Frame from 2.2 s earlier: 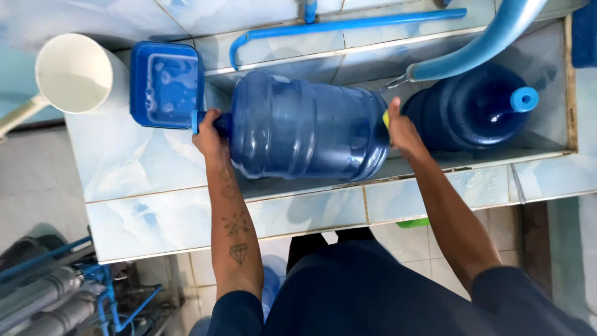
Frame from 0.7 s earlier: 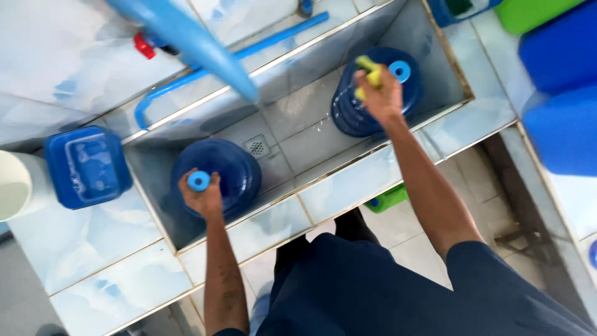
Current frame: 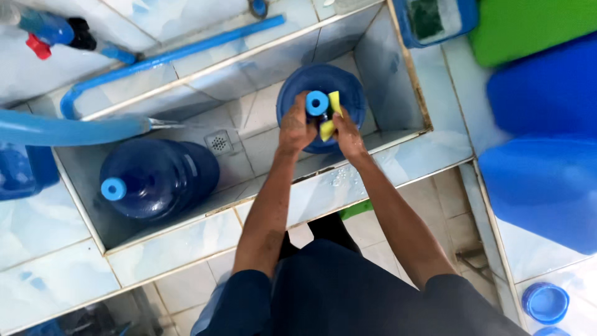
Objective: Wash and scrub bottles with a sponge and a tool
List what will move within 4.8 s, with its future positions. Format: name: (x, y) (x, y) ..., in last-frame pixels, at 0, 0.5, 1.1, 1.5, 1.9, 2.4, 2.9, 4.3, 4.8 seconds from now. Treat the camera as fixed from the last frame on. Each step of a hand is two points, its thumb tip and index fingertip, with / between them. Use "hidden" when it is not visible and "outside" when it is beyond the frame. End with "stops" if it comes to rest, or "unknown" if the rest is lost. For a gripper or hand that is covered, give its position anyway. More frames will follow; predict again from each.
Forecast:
large blue water bottle: (320, 107) (277, 109) (274, 112) (276, 111) (282, 112) (273, 109) (273, 109) (286, 117) (286, 120)
yellow and green sponge: (331, 116) (296, 122) (287, 82) (298, 85) (304, 103) (295, 82) (292, 115) (287, 89) (285, 95)
light blue bottle cap: (316, 103) (270, 110) (271, 109) (272, 109) (282, 109) (270, 106) (262, 107) (216, 118) (214, 124)
left hand: (317, 119)/(314, 94) (285, 108)/(264, 94) (288, 114)/(268, 98) (292, 115)/(269, 102) (289, 108)/(275, 93) (287, 108)/(272, 96) (275, 104)/(261, 94) (241, 105)/(226, 112) (248, 117)/(231, 109)
right hand: (336, 109)/(339, 104) (287, 133)/(293, 108) (287, 103)/(290, 78) (293, 109)/(303, 89) (301, 113)/(301, 92) (293, 105)/(300, 81) (288, 129)/(287, 103) (285, 115)/(284, 95) (277, 103)/(285, 92)

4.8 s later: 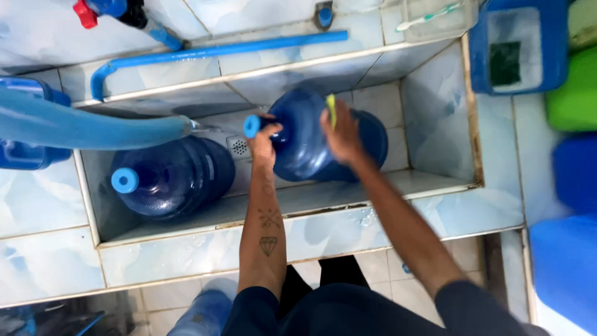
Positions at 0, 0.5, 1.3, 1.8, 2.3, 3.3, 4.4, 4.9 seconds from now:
large blue water bottle: (322, 136) (319, 138) (321, 135) (319, 131) (315, 134) (319, 140) (310, 162) (308, 162)
yellow and green sponge: (332, 111) (318, 150) (342, 137) (362, 114) (366, 120) (392, 140) (411, 83) (224, 121)
light blue bottle cap: (252, 126) (239, 129) (240, 125) (243, 114) (234, 120) (226, 126) (170, 198) (230, 178)
left hand: (289, 127)/(272, 114) (261, 113)/(252, 127) (260, 113)/(244, 123) (269, 104)/(256, 105) (259, 110)/(256, 111) (251, 121)/(243, 119) (197, 191)/(181, 183) (326, 150)/(312, 138)
right hand: (324, 118)/(331, 108) (307, 153)/(324, 121) (326, 148)/(345, 124) (354, 133)/(351, 116) (352, 118)/(366, 118) (394, 105)/(387, 129) (391, 81)/(396, 92) (190, 153)/(208, 115)

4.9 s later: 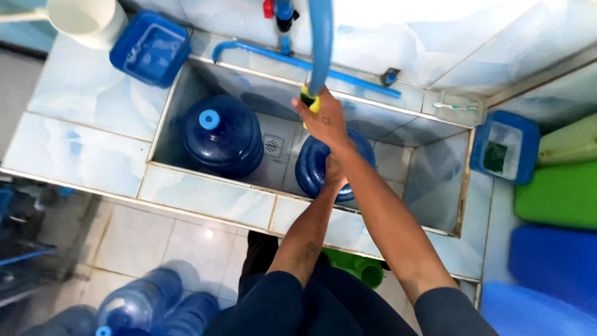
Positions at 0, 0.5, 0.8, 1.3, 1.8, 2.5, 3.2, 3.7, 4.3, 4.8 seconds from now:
large blue water bottle: (334, 165) (326, 163) (327, 156) (327, 156) (327, 156) (327, 156) (325, 159) (330, 154) (334, 159) (336, 157)
yellow and green sponge: (309, 99) (270, 93) (252, 90) (155, 52) stops
light blue bottle cap: (289, 141) (335, 146) (335, 146) (335, 146) (335, 146) (335, 146) (338, 150) (345, 144) (351, 149) (352, 146)
thin metal tool: (405, 241) (405, 241) (405, 241) (405, 241) (394, 235) (361, 167) (340, 152) (349, 147) stops
left hand: (359, 154)/(353, 141) (319, 169)/(315, 148) (240, 173)/(240, 166) (206, 160)/(205, 152) (299, 170)/(302, 164) (329, 134)/(325, 132) (338, 129)/(339, 141) (339, 124)/(348, 139) (354, 133)/(353, 146) (351, 131)/(355, 142)
right hand: (294, 102)/(312, 85) (319, 78)/(328, 82) (245, 63)/(250, 70) (269, 142)/(272, 140) (394, 236)/(394, 241) (364, 161)/(361, 166) (334, 155)/(340, 157) (338, 138)/(349, 156) (346, 153)/(352, 164) (348, 151)/(362, 160)

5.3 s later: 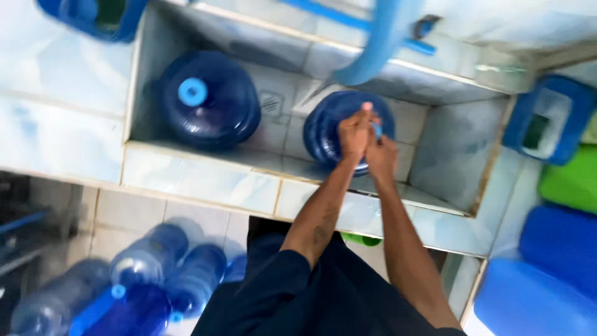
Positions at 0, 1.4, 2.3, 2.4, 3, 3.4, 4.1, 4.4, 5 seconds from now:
light blue bottle cap: (377, 131) (313, 60) (318, 68) (323, 68) (319, 62) (354, 72) (68, 120) (44, 112) (38, 111)
thin metal tool: hidden (320, 71) (342, 95) (346, 94) (337, 102) (298, 116) (249, 135) (153, 90) hidden
left hand: (362, 106)/(373, 121) (310, 64)/(309, 45) (314, 65)/(313, 63) (310, 64)/(313, 56) (320, 65)/(323, 43) (333, 73)/(359, 64) (84, 124)/(54, 106) (65, 113)/(22, 102) (209, 62)/(215, 74)
right hand: (367, 125)/(366, 146) (324, 72)/(325, 84) (336, 74)/(335, 87) (327, 82)/(336, 75) (316, 79)/(326, 93) (334, 112)/(332, 122) (279, 130)/(282, 136) (214, 89)/(229, 107) (201, 89)/(216, 94)

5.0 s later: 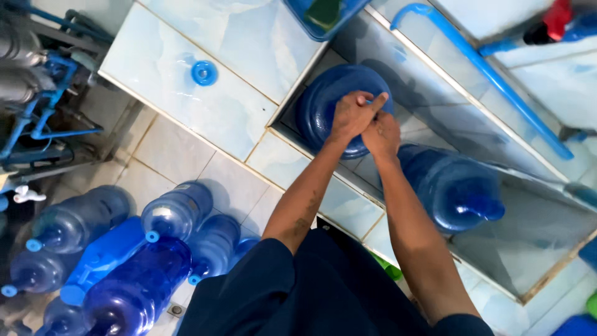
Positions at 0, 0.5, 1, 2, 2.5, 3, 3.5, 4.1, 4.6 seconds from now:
light blue bottle cap: (369, 113) (373, 113) (386, 119) (493, 151) (484, 148) (492, 163) (492, 150) (477, 145) (219, 98)
thin metal tool: hidden hidden (390, 122) (511, 165) hidden hidden hidden (530, 162) (432, 195)
left hand: (384, 95)/(374, 102) (383, 97)/(374, 105) (383, 109)/(391, 112) (487, 155)/(486, 147) (474, 149)/(479, 133) (498, 164)/(481, 150) (490, 157)/(507, 137) (465, 146)/(472, 143) (236, 93)/(220, 87)
right hand: (362, 114)/(366, 120) (366, 115)/(368, 121) (375, 118)/(391, 135) (508, 164)/(500, 170) (493, 163)/(477, 168) (499, 179)/(490, 181) (491, 156)/(494, 153) (508, 163)/(503, 178) (425, 196)/(424, 199)

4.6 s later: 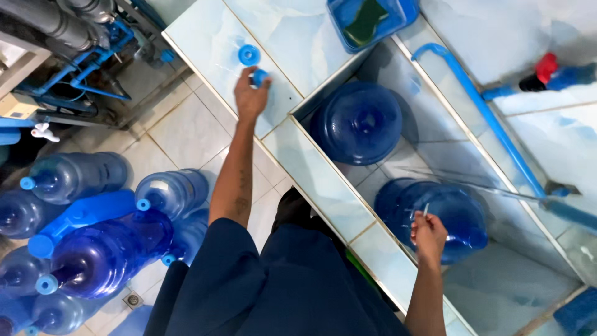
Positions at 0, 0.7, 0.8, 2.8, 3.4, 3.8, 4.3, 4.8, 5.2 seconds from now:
yellow and green sponge: hidden hidden hidden hidden (574, 304) (487, 236) (484, 242) stops
light blue bottle cap: (258, 77) (241, 68) stops
thin metal tool: (425, 211) (394, 195) (396, 197) outside outside outside outside hidden hidden
left hand: (274, 77)/(262, 69) (320, 130)/(311, 105) (324, 132)/(322, 111) (370, 195)/(365, 189) (381, 201)/(376, 201) (376, 202)/(371, 199) (378, 203)/(372, 200) (379, 203)/(374, 201) (387, 204)/(382, 205)
right hand: (419, 211)/(417, 215) (387, 197)/(386, 200) (390, 200)/(388, 203) unknown

